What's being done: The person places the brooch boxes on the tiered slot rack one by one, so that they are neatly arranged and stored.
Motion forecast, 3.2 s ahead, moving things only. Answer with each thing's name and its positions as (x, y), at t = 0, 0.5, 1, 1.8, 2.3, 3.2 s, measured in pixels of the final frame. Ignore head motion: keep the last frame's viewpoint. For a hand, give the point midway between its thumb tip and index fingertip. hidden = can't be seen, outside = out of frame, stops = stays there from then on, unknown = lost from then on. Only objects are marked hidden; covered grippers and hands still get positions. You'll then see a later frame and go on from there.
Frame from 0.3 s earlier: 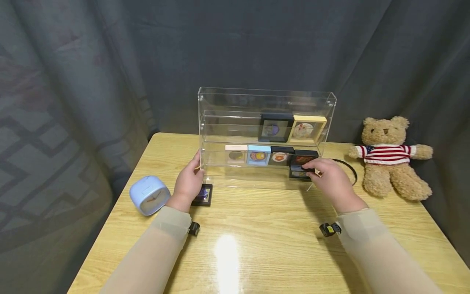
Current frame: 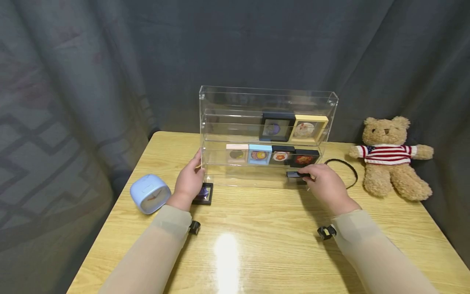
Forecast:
black brooch box with purple brooch: (203, 194) (203, 194) (202, 194) (241, 211) (271, 174) hidden
right hand: (306, 176) (266, 183) (210, 209) (244, 208) (277, 169) unknown

